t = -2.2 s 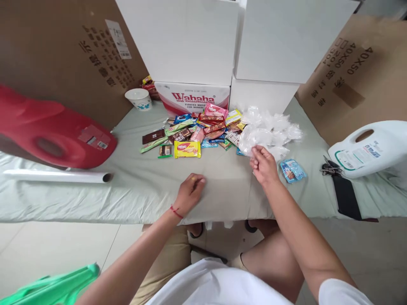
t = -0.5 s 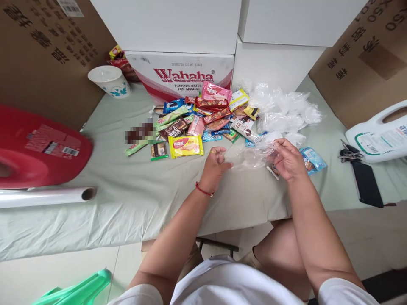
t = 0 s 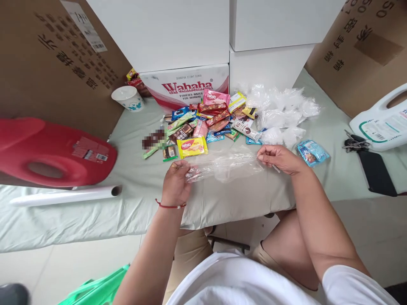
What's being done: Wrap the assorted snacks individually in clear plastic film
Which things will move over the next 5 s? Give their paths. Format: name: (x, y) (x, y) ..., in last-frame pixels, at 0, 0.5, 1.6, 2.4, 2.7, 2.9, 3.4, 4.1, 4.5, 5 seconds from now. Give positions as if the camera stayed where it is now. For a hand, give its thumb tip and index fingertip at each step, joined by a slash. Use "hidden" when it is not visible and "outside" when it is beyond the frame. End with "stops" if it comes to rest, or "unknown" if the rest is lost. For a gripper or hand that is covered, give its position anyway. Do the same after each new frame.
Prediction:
clear plastic film sheet: (226, 167) (204, 175) (216, 190) (227, 192) stops
blue snack packet: hidden (273, 147) (273, 147) (273, 147) (273, 147) (273, 147) (273, 147) (272, 139) stops
bunch of crumpled plastic film: (282, 137) (282, 137) (282, 137) (282, 137) (282, 137) (278, 134) (278, 109) (278, 117) stops
left hand: (190, 165)/(184, 164) (187, 162)/(178, 169) (186, 164)/(180, 154) (203, 191)/(206, 179) (201, 176)/(202, 166) stops
right hand: (257, 157)/(259, 159) (224, 183)/(224, 191) (243, 162)/(245, 165) (240, 167)/(237, 169) (247, 159)/(243, 162) (268, 141)/(275, 127) (273, 100)/(280, 88) (281, 135)/(287, 129) (282, 121)/(281, 119) (277, 137)/(279, 130)

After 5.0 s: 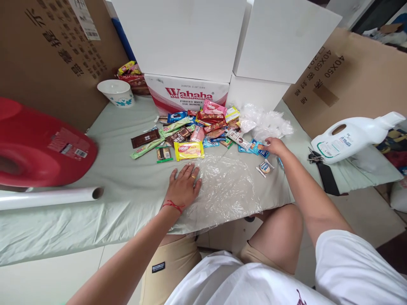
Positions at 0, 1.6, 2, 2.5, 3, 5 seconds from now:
blue snack packet: (261, 149) (257, 146) (234, 165) (214, 186) (217, 185) (217, 185)
right hand: (263, 148)/(264, 143) (251, 141)/(255, 139) (232, 165)/(231, 162) (220, 195)/(208, 179) (223, 167)/(217, 166) unknown

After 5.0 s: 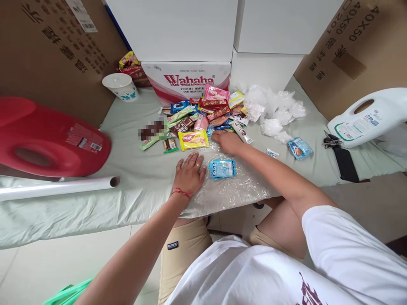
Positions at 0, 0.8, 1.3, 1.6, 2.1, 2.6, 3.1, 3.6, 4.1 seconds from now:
clear plastic film sheet: (229, 182) (229, 182) (229, 182) (229, 182) (224, 179) (218, 164) (220, 163) (216, 165) (215, 164)
blue snack packet: hidden (213, 131) (220, 160) (218, 165) stops
left hand: (204, 167)/(204, 156) (209, 169)/(204, 157) (206, 167)/(204, 157) (199, 165)/(199, 155) (195, 213)/(201, 205) (195, 176)/(188, 166) (199, 171)/(200, 177) (201, 174)/(201, 173) (207, 160)/(196, 152)

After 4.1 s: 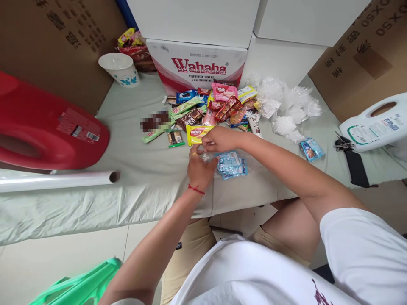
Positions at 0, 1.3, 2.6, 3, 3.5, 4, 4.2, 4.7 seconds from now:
clear plastic film sheet: (228, 164) (248, 162) (234, 165) (237, 168) (301, 169) (315, 154) stops
clear plastic film sheet: (295, 136) (295, 136) (295, 136) (295, 136) (295, 136) (295, 136) (295, 136) (285, 139)
blue snack packet: (233, 169) (237, 159) (233, 165) (237, 167) (301, 168) (315, 154) stops
blue snack packet: (233, 166) (238, 159) (234, 165) (237, 167) (301, 169) (315, 154) stops
blue snack packet: (229, 161) (238, 159) (234, 165) (237, 167) (301, 168) (315, 154) stops
left hand: (215, 158)/(203, 148) (231, 165)/(231, 165) (223, 178)/(225, 164) (225, 175)/(222, 161) (181, 184)/(176, 177) (186, 193)/(190, 188) (186, 193)/(190, 188) (221, 183)/(219, 184)
right hand: (205, 150)/(208, 151) (232, 183)/(225, 180) (225, 175)/(228, 161) (221, 175)/(229, 162) (306, 169)/(307, 170) (323, 152)/(323, 151) (322, 143)/(316, 137) (291, 137)/(290, 139)

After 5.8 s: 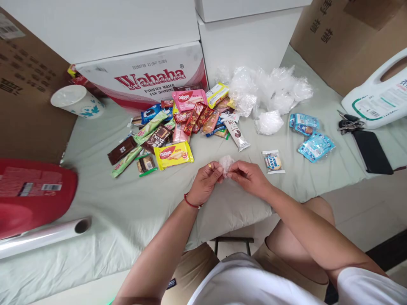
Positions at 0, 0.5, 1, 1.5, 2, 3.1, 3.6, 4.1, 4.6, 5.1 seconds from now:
clear plastic film sheet: (226, 164) (223, 166) (222, 168) (228, 162) (227, 161) (220, 164) (219, 166) (222, 179) (218, 201) (206, 207)
left hand: (224, 168)/(222, 176) (222, 166)/(222, 173) (219, 165)/(216, 174) (232, 175)/(223, 165) (214, 164)/(209, 164) (194, 158)/(190, 154) (186, 153)/(185, 158) (165, 163)/(173, 174) (173, 193)/(168, 202) (172, 194)/(169, 199)
right hand: (226, 176)/(229, 177) (224, 181)/(225, 170) (229, 173)/(229, 175) (229, 172)/(233, 172) (245, 158)/(243, 151) (247, 169)/(238, 172) (251, 169)/(245, 176) (259, 168)/(259, 162) (264, 186)/(263, 174) (214, 200)/(216, 197)

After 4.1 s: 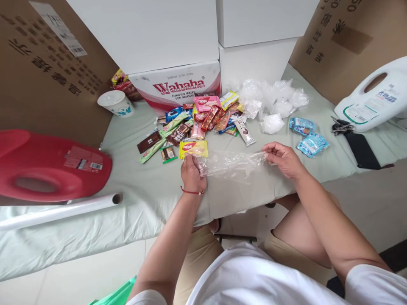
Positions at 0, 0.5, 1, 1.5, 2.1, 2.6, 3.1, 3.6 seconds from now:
clear plastic film sheet: (232, 164) (228, 185) (219, 187) (215, 183) (228, 184) (221, 199) (224, 191) (225, 193)
left hand: (188, 150)/(192, 160) (192, 174)/(188, 181) (193, 174)/(190, 178) (166, 176)/(163, 175) (209, 200)/(204, 186) (202, 205)/(203, 200) (202, 177)/(200, 164) (195, 175)/(196, 165)
right hand: (263, 155)/(263, 152) (267, 170)/(266, 161) (227, 177)/(228, 177) (236, 159)/(242, 159) (241, 154)/(237, 151) (241, 173)/(231, 171) (283, 198)/(278, 198) (268, 201)/(270, 205)

